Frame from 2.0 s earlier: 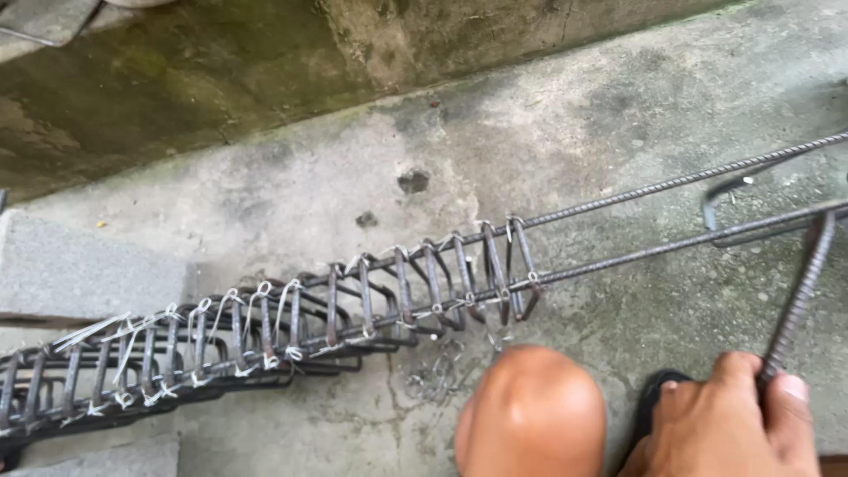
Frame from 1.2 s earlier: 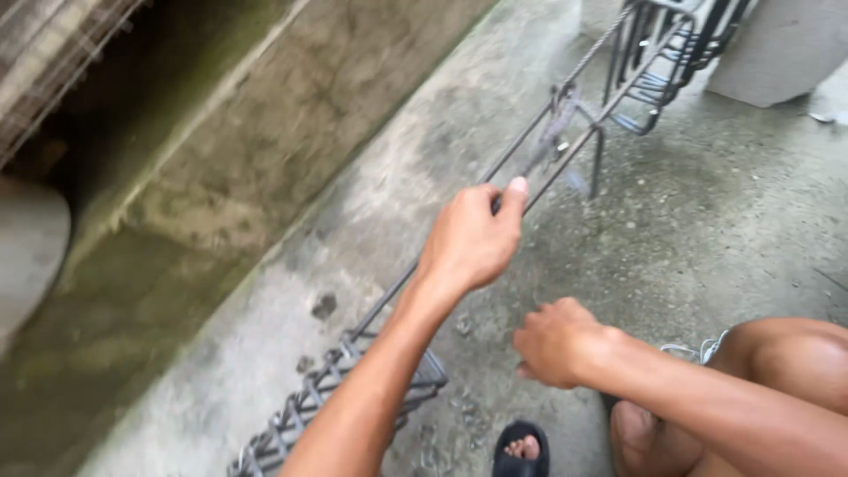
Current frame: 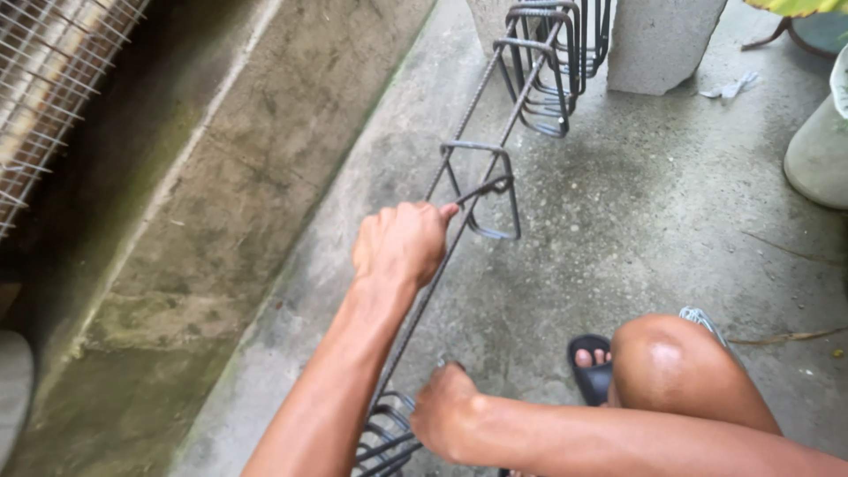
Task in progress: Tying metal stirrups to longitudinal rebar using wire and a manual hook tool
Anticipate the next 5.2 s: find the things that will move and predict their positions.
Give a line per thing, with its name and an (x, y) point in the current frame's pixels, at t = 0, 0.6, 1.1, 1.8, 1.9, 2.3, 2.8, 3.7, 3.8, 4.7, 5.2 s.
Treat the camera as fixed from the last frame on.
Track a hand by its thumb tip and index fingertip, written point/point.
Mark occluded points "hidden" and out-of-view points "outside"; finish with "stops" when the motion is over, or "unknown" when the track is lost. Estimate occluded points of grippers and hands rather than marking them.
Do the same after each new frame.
rebar hook tool: (466, 197) (480, 107) (474, 150) (446, 126) (437, 117) (438, 115) (475, 164) (472, 104) (456, 152) (465, 160) (446, 168)
rectangular steel stirrup: (481, 188) (487, 176) (481, 185) (469, 193) (469, 193) (469, 193) (477, 202) (478, 197) (481, 191) (482, 204) (470, 211)
left hand: (450, 208)/(421, 242) (453, 159)/(427, 189) (452, 165)/(421, 211) (427, 157)/(412, 179) (421, 160)/(401, 187) (427, 155)/(413, 195) (464, 166)/(439, 192) (448, 143)/(430, 178) (436, 172)/(437, 188) (445, 174)/(443, 206) (435, 177)/(419, 214)

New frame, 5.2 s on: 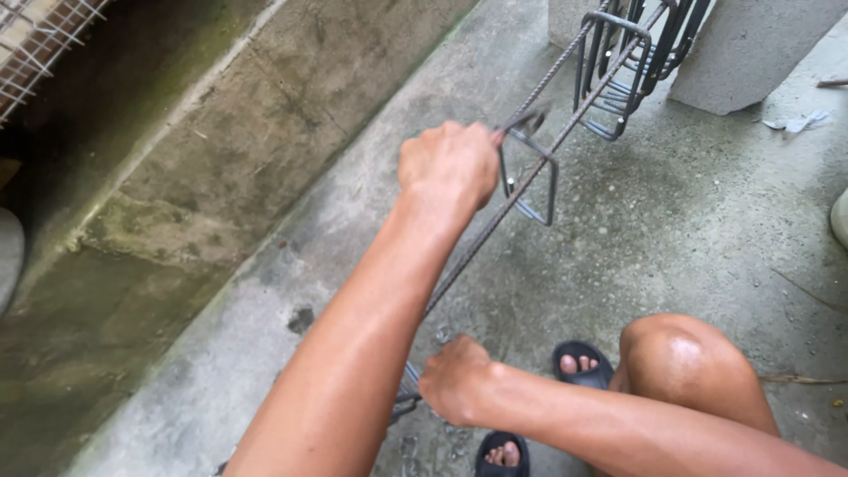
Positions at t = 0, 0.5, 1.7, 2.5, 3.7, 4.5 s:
rebar hook tool: (514, 123) (507, 147) (460, 168) (533, 174) (420, 189) (438, 214)
rectangular steel stirrup: (529, 176) (519, 190) (502, 208) (504, 231) (475, 232) (481, 221)
left hand: (501, 131)/(469, 169) (492, 153)/(466, 184) (444, 176)/(407, 210) (499, 189)/(441, 219) (399, 208)/(368, 235) (425, 232)/(399, 263)
right hand: (445, 401)/(454, 395) (446, 399)/(454, 397) (449, 393)/(456, 389) (448, 405)/(460, 388) (518, 247)/(543, 228) (501, 244)/(500, 251)

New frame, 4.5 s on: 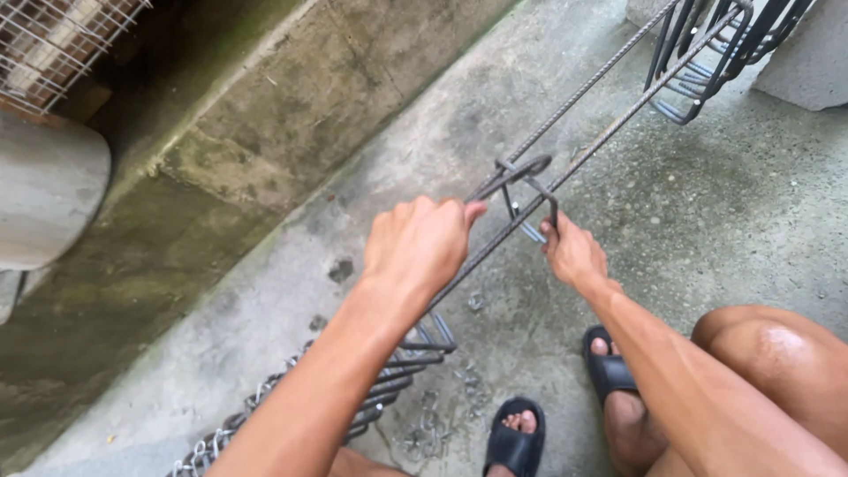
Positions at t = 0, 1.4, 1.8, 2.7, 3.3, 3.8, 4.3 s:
rebar hook tool: (494, 186) (540, 192) (512, 184) (459, 192) (455, 204) (482, 241) (475, 211)
rectangular steel stirrup: (529, 203) (519, 232) (508, 220) (493, 238) (484, 243) stops
left hand: (480, 201)/(447, 229) (507, 207)/(466, 218) (480, 205)/(439, 218) (428, 227)/(394, 249) (436, 224)/(401, 246) (451, 261)/(413, 269) (447, 245)/(398, 265)
right hand: (546, 229)/(543, 236) (524, 253)/(529, 260) (519, 259)/(529, 265) (516, 262)/(526, 274) (505, 274)/(515, 283) (503, 280)/(510, 281) (499, 288)/(501, 283)

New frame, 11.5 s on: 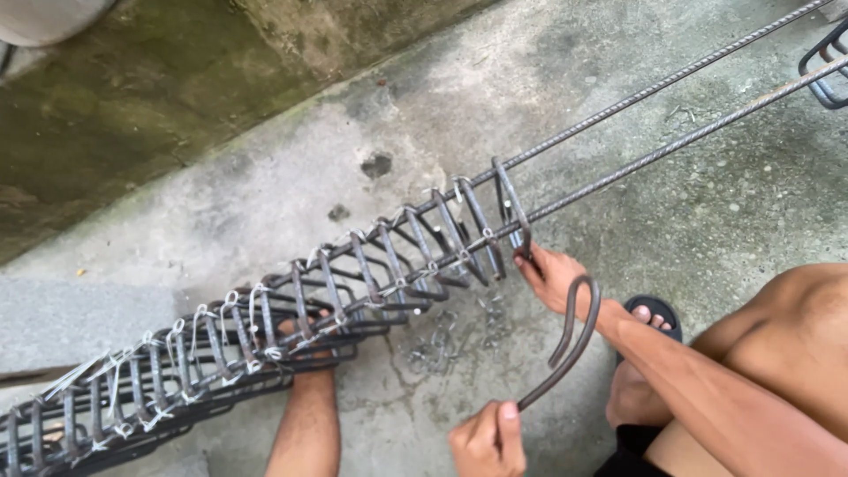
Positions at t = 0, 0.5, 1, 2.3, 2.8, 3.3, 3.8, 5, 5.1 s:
rebar hook tool: hidden hidden (498, 423) (468, 407) (468, 417) (462, 424) (457, 415) (478, 421) (457, 413)
short piece of tie wire: hidden hidden hidden hidden hidden (526, 343) (526, 364) (512, 369) (496, 375)
right hand: (521, 267)/(524, 258) (523, 440)/(534, 456) (484, 403)/(473, 415) (523, 344)/(514, 335) (533, 350)/(546, 346) (533, 340)/(545, 345) (534, 368)/(523, 362) (516, 372)/(501, 362) (511, 384)/(497, 372)

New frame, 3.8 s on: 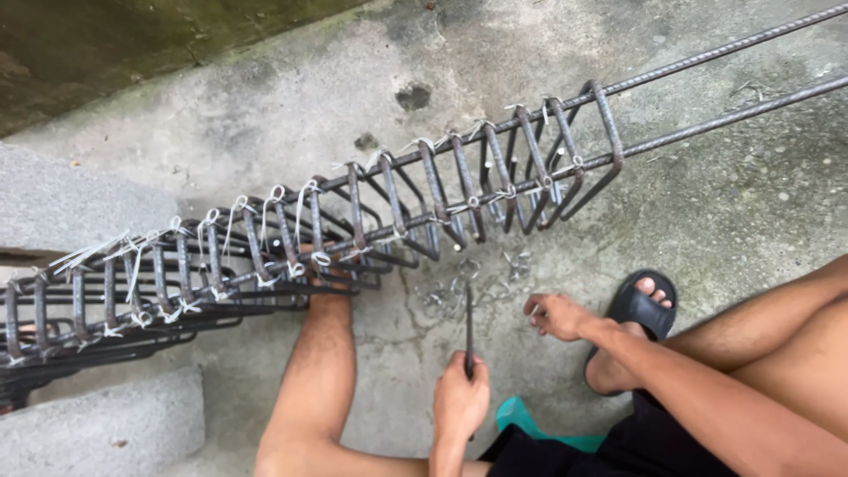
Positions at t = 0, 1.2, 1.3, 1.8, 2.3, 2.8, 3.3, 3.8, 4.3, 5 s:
rebar hook tool: (469, 347) (505, 343) (485, 334) (487, 322) (510, 292) (559, 274) (605, 306) (535, 293) (539, 273) (513, 258)
short piece of tie wire: (533, 315) (535, 306) (525, 305) (538, 311) (541, 288) (545, 289) (541, 314) (553, 329) (575, 348) (531, 296)
left hand: (477, 363)/(475, 371) (509, 375)/(494, 395) (503, 367)/(503, 374) (532, 350)/(529, 343) (549, 321)/(551, 310) (571, 315)/(571, 292) (562, 349)/(566, 330) (571, 352)/(529, 306) (601, 362)/(546, 291) (550, 303)/(547, 281)
right hand: (540, 319)/(529, 313) (539, 309)/(523, 299) (539, 314)/(526, 302) (544, 329)/(536, 330) (547, 281)/(544, 299) (538, 270)/(538, 309) (533, 289)/(526, 315) (546, 296)/(549, 327) (545, 322)/(545, 347) (539, 313)/(519, 309)

